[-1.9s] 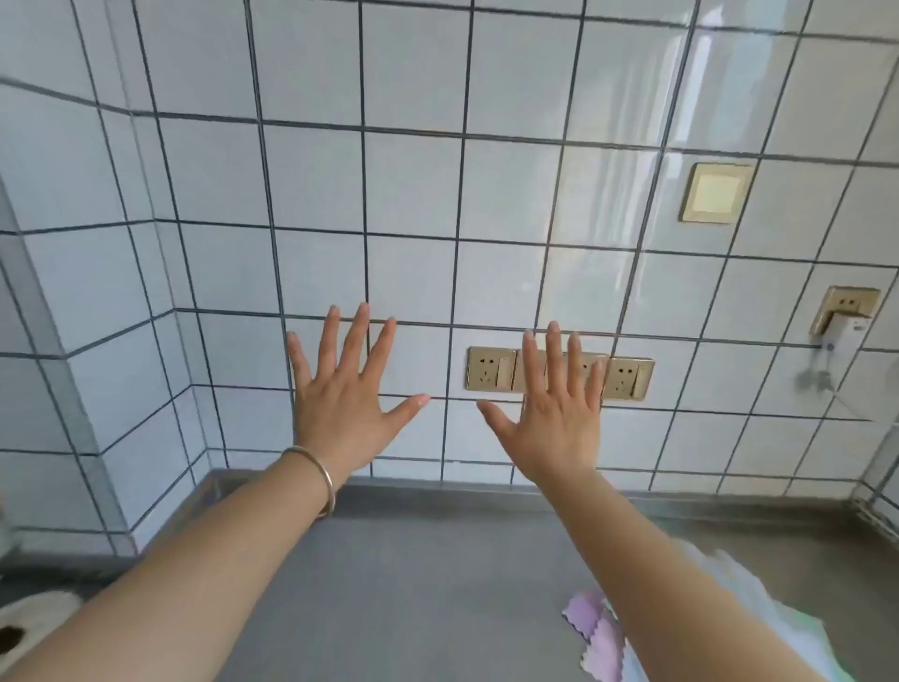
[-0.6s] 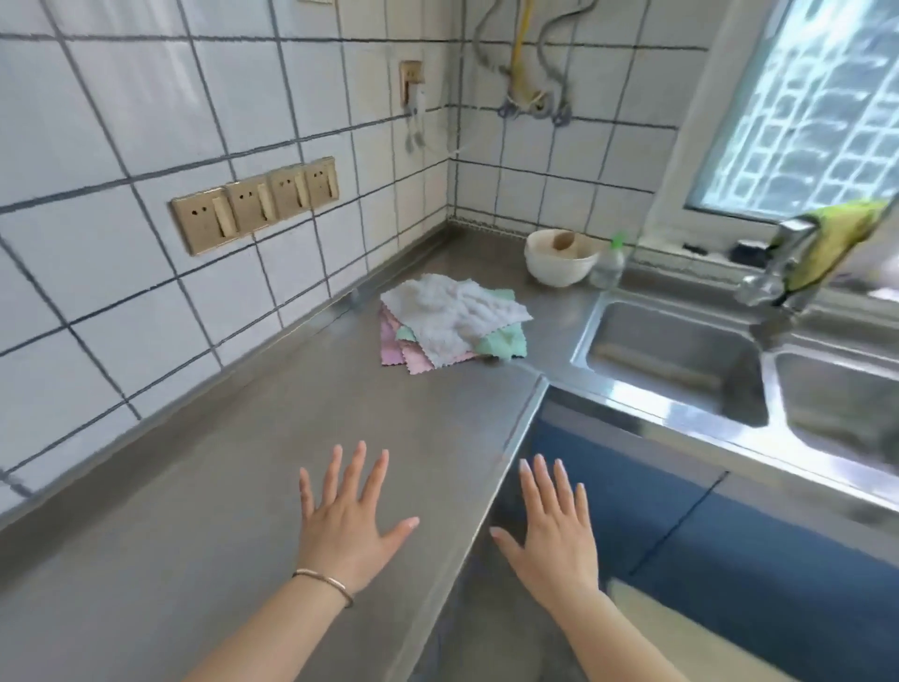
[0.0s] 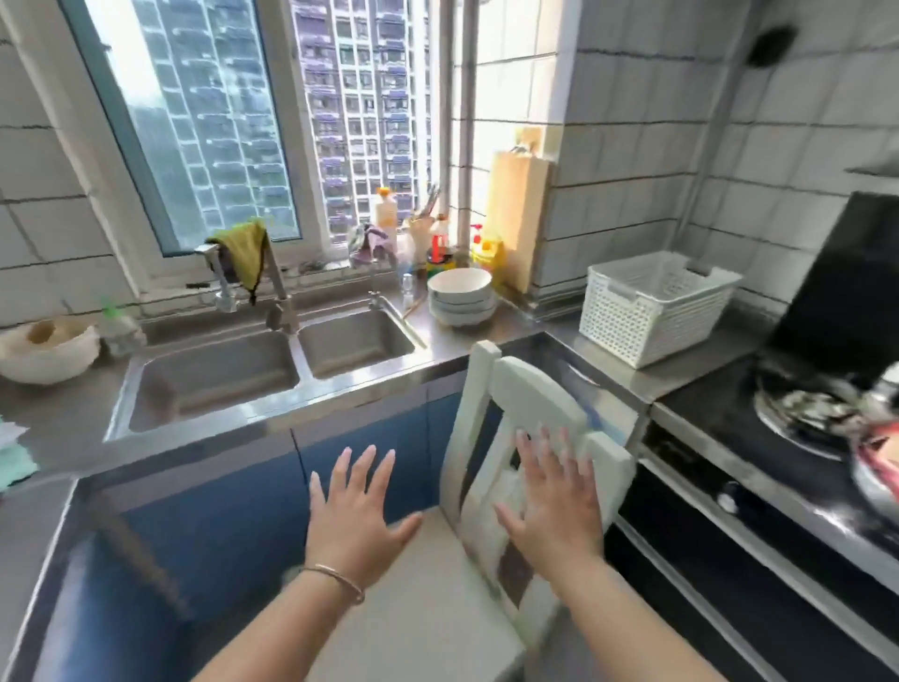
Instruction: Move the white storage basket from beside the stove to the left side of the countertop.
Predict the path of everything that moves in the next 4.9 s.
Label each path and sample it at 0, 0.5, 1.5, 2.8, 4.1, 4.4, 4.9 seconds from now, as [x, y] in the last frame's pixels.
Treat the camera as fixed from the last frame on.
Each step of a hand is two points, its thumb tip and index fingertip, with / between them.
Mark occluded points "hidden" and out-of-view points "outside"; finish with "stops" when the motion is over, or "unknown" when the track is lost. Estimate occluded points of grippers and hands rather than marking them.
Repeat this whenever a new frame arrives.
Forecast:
white perforated storage basket: [657, 307] [657, 307] [674, 303] [577, 250] outside outside outside
left hand: [428, 499]/[392, 438] [665, 369]/[640, 324] [652, 276]/[628, 258] [541, 210]/[553, 223] unknown
right hand: [496, 508]/[526, 447] [728, 391]/[763, 351] [736, 256]/[737, 248] [659, 190]/[659, 204] outside/[29, 660] outside outside

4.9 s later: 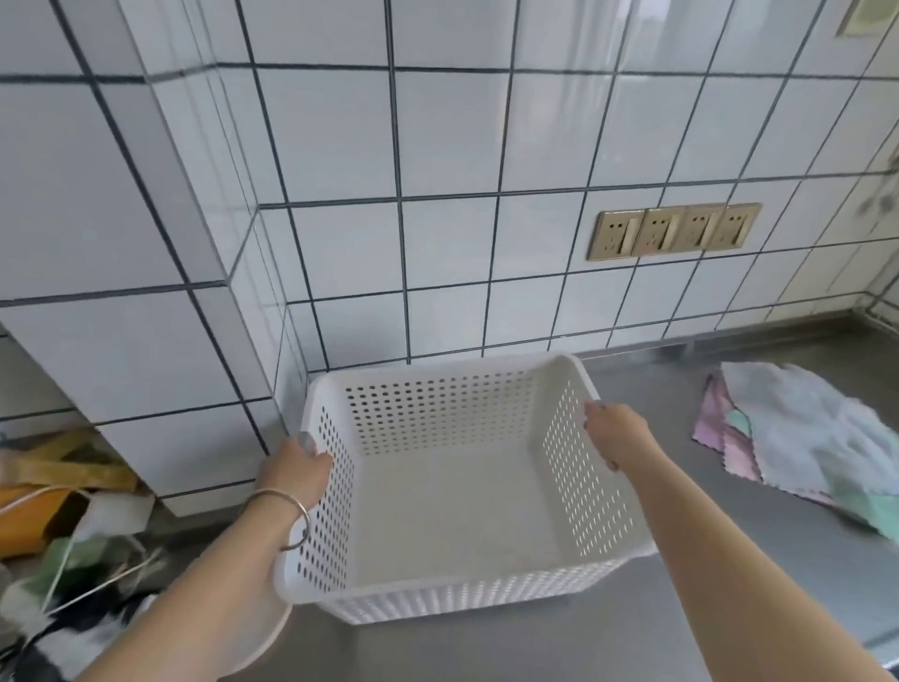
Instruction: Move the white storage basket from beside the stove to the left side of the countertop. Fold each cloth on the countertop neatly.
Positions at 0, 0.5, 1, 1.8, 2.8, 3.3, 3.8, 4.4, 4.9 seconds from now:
white perforated storage basket: [457, 489] [436, 452] [424, 443] [358, 430] stops
purple and gray two-sided cloth: [815, 429] [815, 429] [815, 429] [815, 429] [797, 426] [772, 406] [679, 387] [690, 559] [661, 538]
left hand: [321, 454]/[317, 467] [318, 412]/[331, 417] [306, 393]/[324, 397] [707, 396]/[702, 373] [780, 443]/[784, 436] [777, 345]/[756, 362] [649, 368]/[646, 372] [634, 602]/[644, 611] [591, 508]/[607, 521]
right hand: [589, 402]/[587, 425] [546, 352]/[544, 374] [533, 349]/[530, 360] [738, 419]/[734, 400] outside/[870, 476] [890, 367]/[889, 374] [802, 353]/[806, 368] [814, 564]/[853, 559] [735, 480]/[728, 491]

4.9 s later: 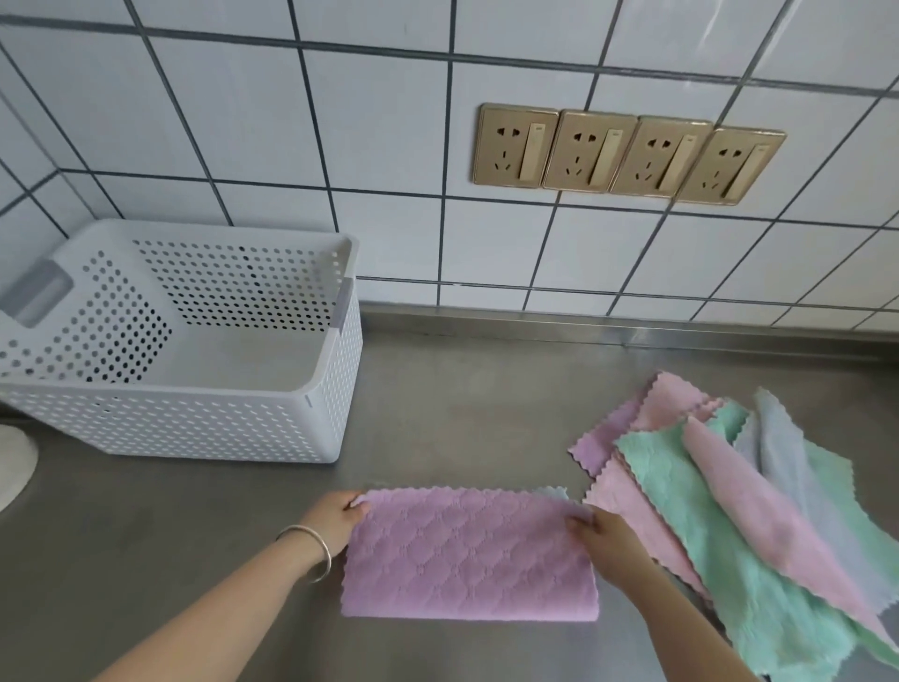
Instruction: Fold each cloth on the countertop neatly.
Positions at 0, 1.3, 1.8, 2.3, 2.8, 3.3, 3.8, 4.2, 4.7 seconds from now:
purple and gray two-sided cloth: [471, 554] [457, 546] [446, 547] [418, 537] [411, 544] [398, 545] [394, 546] [392, 547] [422, 489]
left hand: [366, 503]/[361, 526] [484, 592]/[471, 551] [515, 535]/[500, 501] [419, 496]/[419, 492] [419, 505]/[410, 535] [364, 506]/[360, 523] [343, 517]/[339, 530] [347, 518]/[331, 528] [379, 468]/[373, 476]
right hand: [575, 524]/[565, 532] [575, 569]/[592, 568] [557, 565]/[553, 572] [444, 614]/[436, 540] [439, 596]/[428, 537] [442, 639]/[432, 510] [436, 605]/[413, 550] [430, 619]/[411, 565] [466, 498]/[469, 512]

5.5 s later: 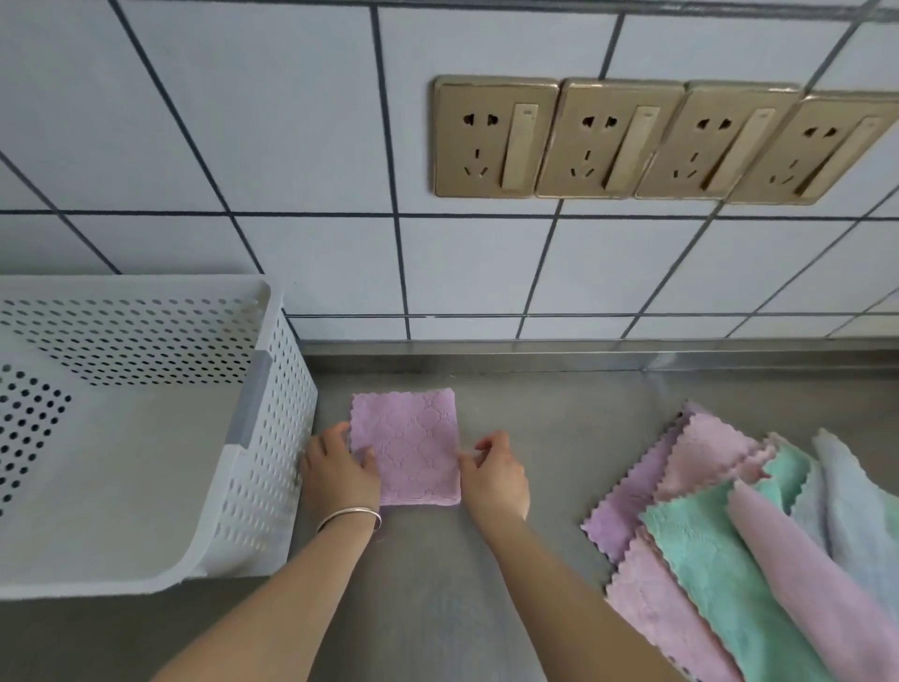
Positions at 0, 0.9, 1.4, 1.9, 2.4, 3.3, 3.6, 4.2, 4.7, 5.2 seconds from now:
green and pink two-sided cloth: [801, 588] [763, 578] [819, 594] [829, 629] [530, 528] outside outside outside outside outside
left hand: [369, 455]/[347, 433] [819, 665]/[837, 632] outside/[892, 670] [675, 540]/[683, 535] [298, 623]/[351, 615] outside [316, 654]/[302, 669] [317, 641]/[300, 658] outside outside/[447, 626]
right hand: [466, 453]/[479, 446] outside/[861, 664] outside outside [789, 613]/[781, 647] outside [581, 659]/[568, 652] [580, 651]/[590, 679] outside outside

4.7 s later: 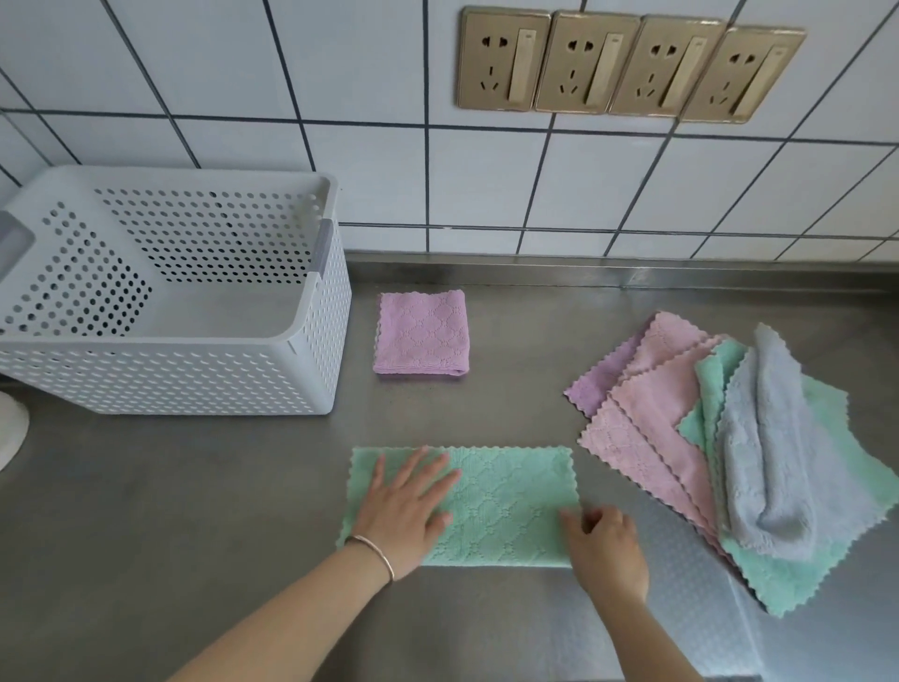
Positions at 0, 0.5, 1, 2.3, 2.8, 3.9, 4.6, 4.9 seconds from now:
green and pink two-sided cloth: [464, 506] [454, 502] [411, 505] [491, 371] [519, 330] stops
purple and gray two-sided cloth: [780, 450] [780, 450] [780, 450] [780, 450] [780, 450] [780, 449] [836, 429] [658, 364]
left hand: [444, 523]/[446, 489] [498, 495]/[459, 446] [385, 469]/[366, 500] [467, 364]/[448, 330] [508, 343]/[495, 311] [758, 513]/[772, 480] outside/[854, 340] [580, 242]/[573, 259]
right hand: [570, 512]/[589, 518] [541, 546]/[545, 522] [415, 605]/[425, 506] [529, 378]/[533, 382] [556, 335]/[559, 340] [792, 523]/[773, 525] [892, 446]/outside [798, 400]/[872, 428]

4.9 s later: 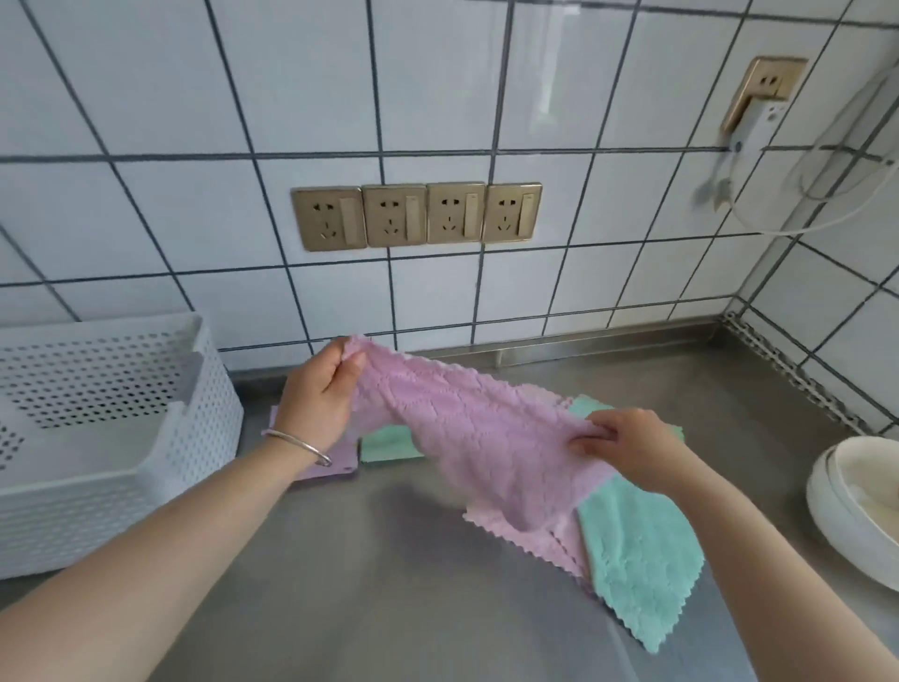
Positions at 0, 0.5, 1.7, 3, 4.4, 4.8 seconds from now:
purple and gray two-sided cloth: [485, 429] [327, 461] [350, 606] [336, 598] [283, 612] [279, 618]
left hand: [366, 348]/[371, 359] [114, 489]/[137, 497] [205, 599]/[209, 615] [344, 600]/[321, 538] [190, 604]/[211, 593] [179, 615]/[204, 605]
right hand: [570, 439]/[613, 451] [446, 444]/[436, 458] [428, 531]/[429, 543] [420, 606]/[421, 602] [313, 662]/[290, 610] [303, 666]/[285, 617]

